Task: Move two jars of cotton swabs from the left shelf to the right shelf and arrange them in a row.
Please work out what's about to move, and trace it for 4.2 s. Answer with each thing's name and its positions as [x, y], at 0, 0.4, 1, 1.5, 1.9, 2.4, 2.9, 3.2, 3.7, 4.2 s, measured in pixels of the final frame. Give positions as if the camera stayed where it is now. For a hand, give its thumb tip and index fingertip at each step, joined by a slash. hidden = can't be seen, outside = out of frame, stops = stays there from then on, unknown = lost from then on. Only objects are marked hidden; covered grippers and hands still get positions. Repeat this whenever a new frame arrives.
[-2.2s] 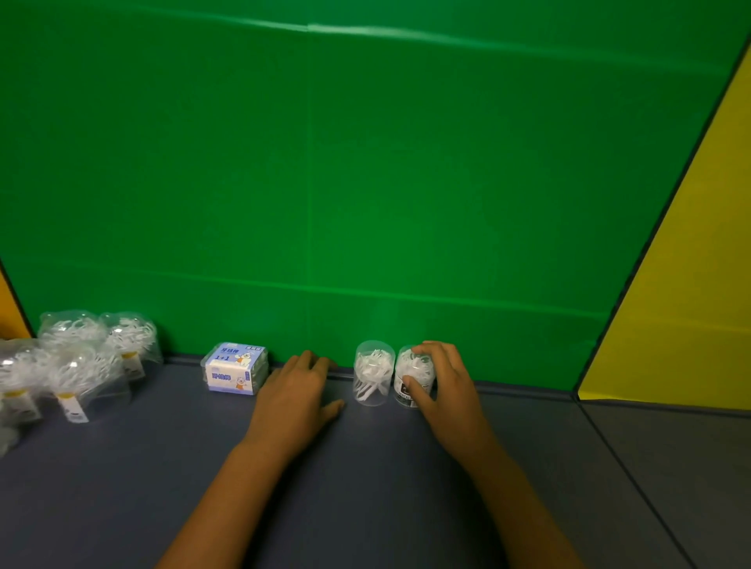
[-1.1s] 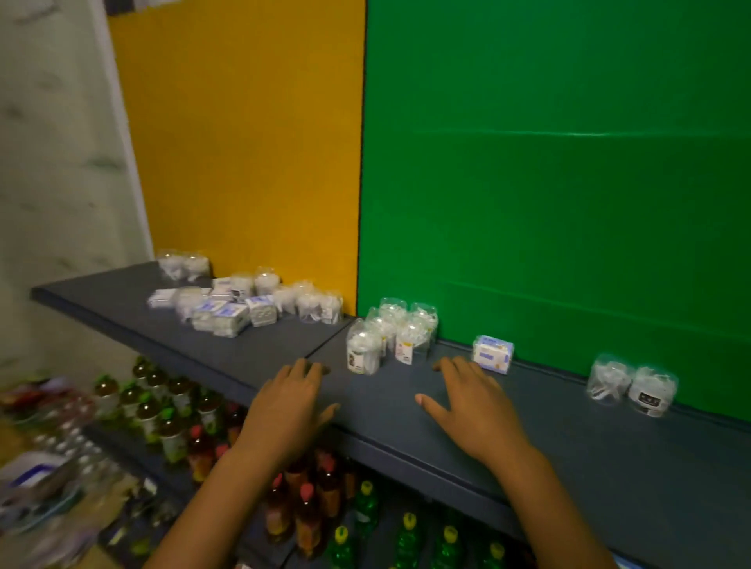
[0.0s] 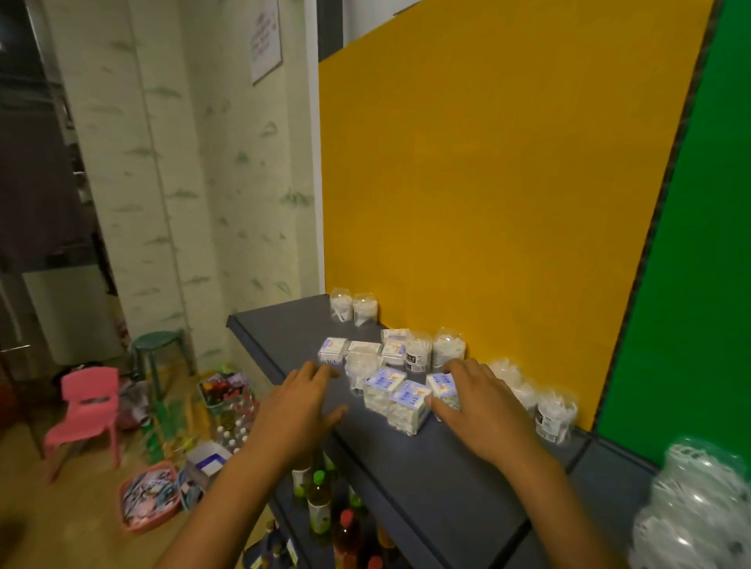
clear round swab jar with black label: [363, 371] [363, 371] [364, 370] [366, 360] [365, 325] [358, 320] [364, 307] [391, 318] [492, 404] outside
clear round swab jar with black label: [418, 353] [418, 353] [418, 353] [418, 353] [417, 352] [421, 355] [438, 331] [467, 358] [661, 521] hidden
left hand: [351, 400]/[344, 360] [349, 366]/[347, 337] [356, 363]/[359, 342] [358, 352]/[359, 329] [353, 311]/[355, 299] [345, 304]/[351, 294] [349, 289]/[353, 282] [373, 296]/[378, 291] [467, 369]/[473, 359] outside
right hand: [428, 391]/[442, 362] [410, 370]/[425, 350] [388, 364]/[409, 348] [401, 353]/[416, 341] [403, 331]/[418, 318] [402, 340]/[414, 323] [414, 316]/[430, 301] [439, 338]/[458, 324] [611, 497]/[670, 481] unknown

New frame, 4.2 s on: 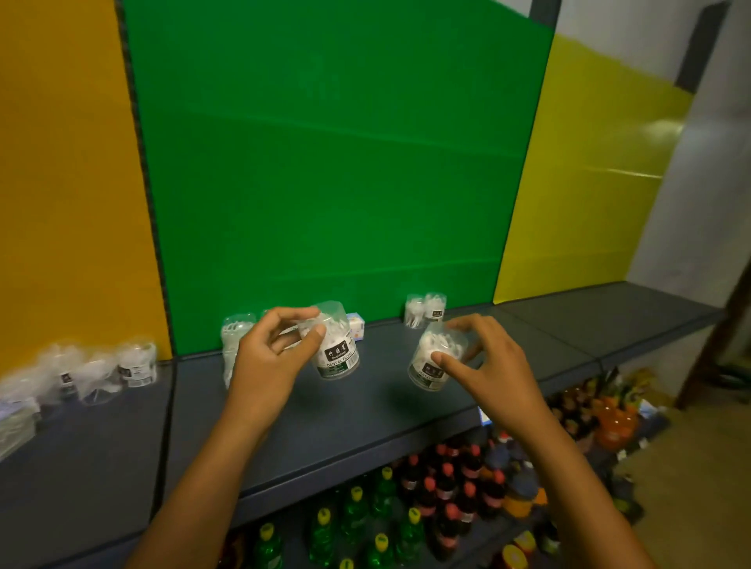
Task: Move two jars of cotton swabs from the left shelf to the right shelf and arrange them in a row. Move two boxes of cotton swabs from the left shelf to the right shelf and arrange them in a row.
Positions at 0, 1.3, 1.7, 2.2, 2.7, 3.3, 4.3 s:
clear round swab jar with black label: [332, 341] [427, 302] [433, 314] [432, 320] stops
clear round swab jar with black label: [435, 358] [471, 293] [465, 298] [469, 297] [467, 300] [469, 303] [494, 309]
left hand: [321, 329]/[317, 316] [429, 296]/[425, 286] [439, 308]/[434, 298] [437, 313]/[433, 303] [419, 324]/[406, 313] [418, 327]/[408, 316] [301, 408]/[272, 377]
right hand: [435, 355]/[446, 330] [467, 295]/[470, 279] [458, 302]/[458, 286] [459, 305]/[458, 290] [456, 310]/[454, 296] [454, 312]/[453, 298] [355, 373]/[348, 338]

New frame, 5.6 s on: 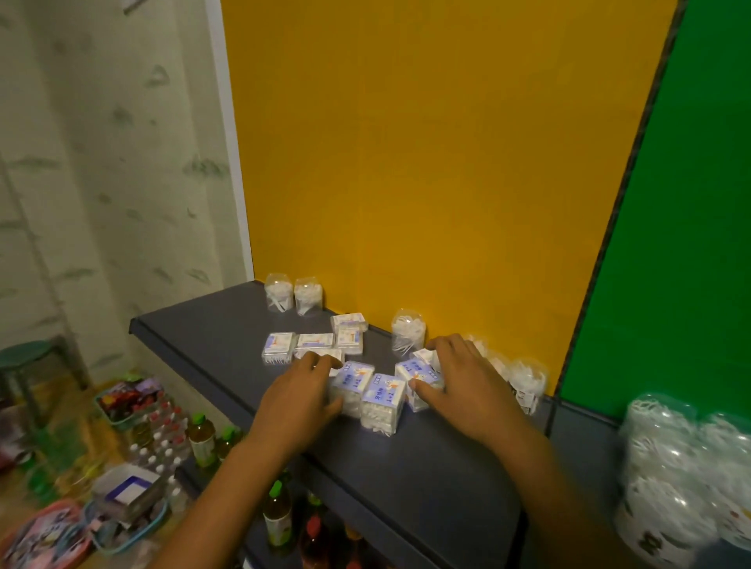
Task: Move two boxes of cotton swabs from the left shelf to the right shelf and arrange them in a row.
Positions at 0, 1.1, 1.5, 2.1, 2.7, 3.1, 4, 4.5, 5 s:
thick swab box with blue label: [351, 387] [331, 356] [305, 359] [342, 362] [649, 528] outside outside outside outside
thick swab box with blue label: [383, 402] [384, 403] [389, 403] [449, 374] outside hidden outside outside outside
left hand: [346, 391]/[343, 355] [336, 377]/[326, 336] [309, 383]/[301, 336] [344, 390]/[339, 338] outside/[648, 491] outside outside outside outside
right hand: [410, 374]/[425, 338] [381, 396]/[394, 356] [380, 419]/[386, 363] [404, 386]/[459, 355] outside unknown

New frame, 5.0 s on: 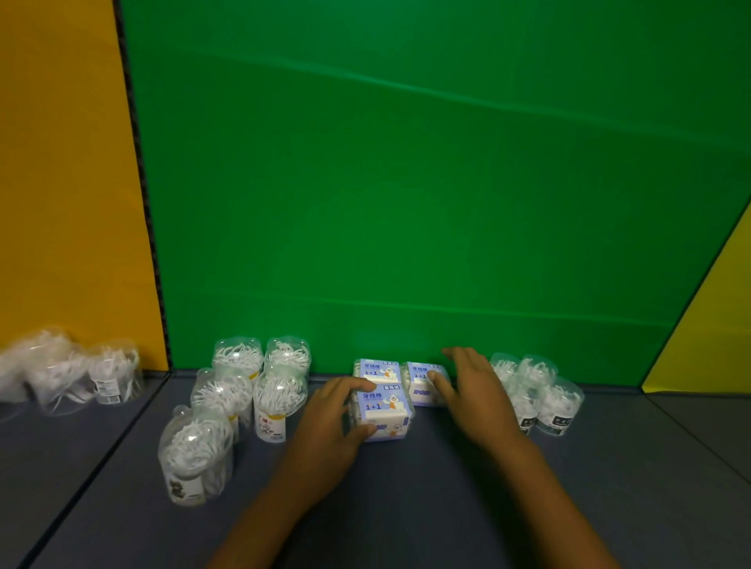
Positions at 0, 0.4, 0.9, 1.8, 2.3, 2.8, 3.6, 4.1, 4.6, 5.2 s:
left hand: [375, 426]/[373, 387] [371, 429]/[375, 394] [378, 426]/[373, 386] outside/[163, 525] unknown
right hand: [432, 368]/[445, 347] [425, 376]/[439, 347] [428, 397]/[437, 368] outside/[401, 489] outside unknown

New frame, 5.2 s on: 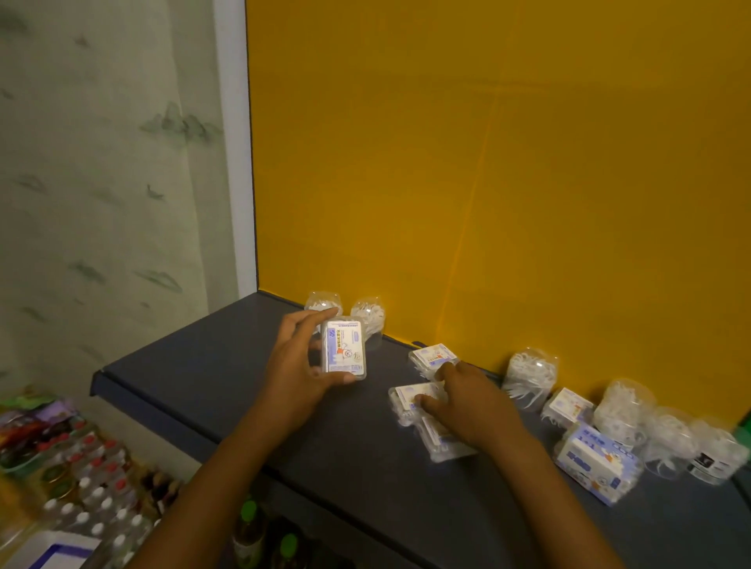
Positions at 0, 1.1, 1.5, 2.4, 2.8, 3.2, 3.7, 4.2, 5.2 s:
flat clear swab box with white label: [343, 348] [406, 373] [642, 521] hidden outside hidden hidden outside outside
flat clear swab box with white label: [415, 400] [509, 393] outside hidden hidden hidden hidden hidden outside
left hand: [354, 374]/[340, 312] [397, 373]/[397, 339] [664, 557]/[639, 502] unknown
right hand: [416, 391]/[435, 370] [524, 401]/[543, 384] outside unknown

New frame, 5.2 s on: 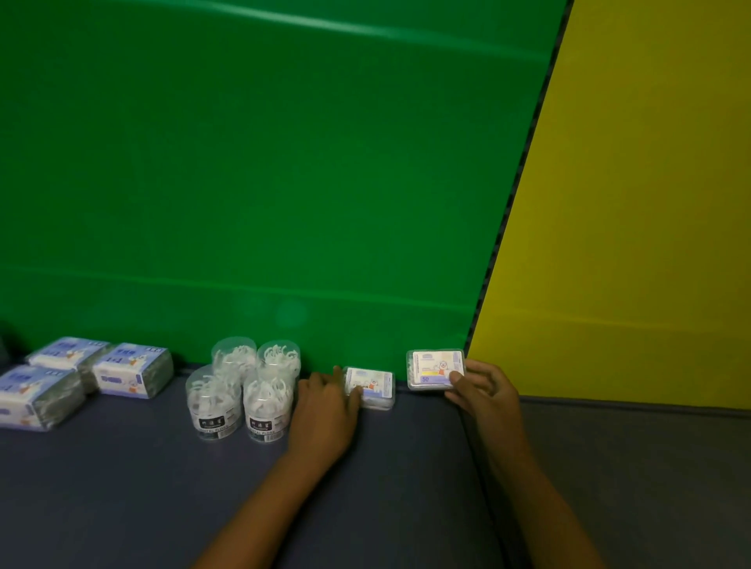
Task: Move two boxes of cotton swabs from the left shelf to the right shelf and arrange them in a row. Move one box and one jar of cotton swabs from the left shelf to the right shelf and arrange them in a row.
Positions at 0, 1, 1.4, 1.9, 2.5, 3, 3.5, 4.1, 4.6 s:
flat clear swab box with white label: [435, 370] [422, 395] [426, 400] [426, 400] [426, 400] [426, 400] hidden hidden hidden
left hand: [357, 383]/[338, 364] [370, 403]/[362, 370] [372, 396]/[365, 360] [347, 444]/[331, 386] outside unknown
right hand: [451, 373]/[460, 364] [436, 392]/[444, 381] [452, 384]/[461, 368] [450, 438]/[471, 387] outside/[223, 556] unknown

